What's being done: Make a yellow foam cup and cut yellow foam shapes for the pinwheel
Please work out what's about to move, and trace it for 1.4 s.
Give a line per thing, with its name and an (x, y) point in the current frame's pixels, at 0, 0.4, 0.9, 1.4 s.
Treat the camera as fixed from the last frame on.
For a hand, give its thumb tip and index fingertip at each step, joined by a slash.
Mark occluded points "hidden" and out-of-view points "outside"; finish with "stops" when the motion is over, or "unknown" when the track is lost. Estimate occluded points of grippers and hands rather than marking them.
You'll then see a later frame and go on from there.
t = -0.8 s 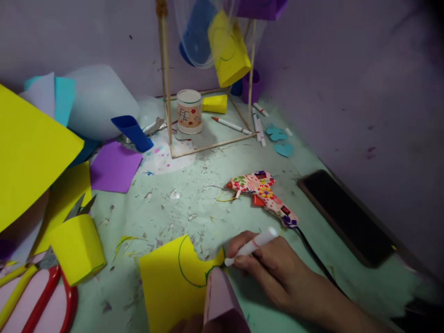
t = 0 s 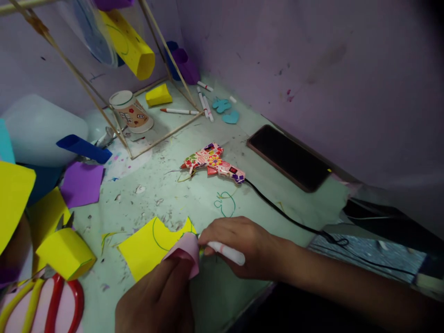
white marker with green tip: (223, 251) (229, 272) (236, 290) outside
right hand: (215, 245)/(199, 248) (215, 262)/(202, 261) (222, 282)/(209, 278) (223, 332)/(200, 319)

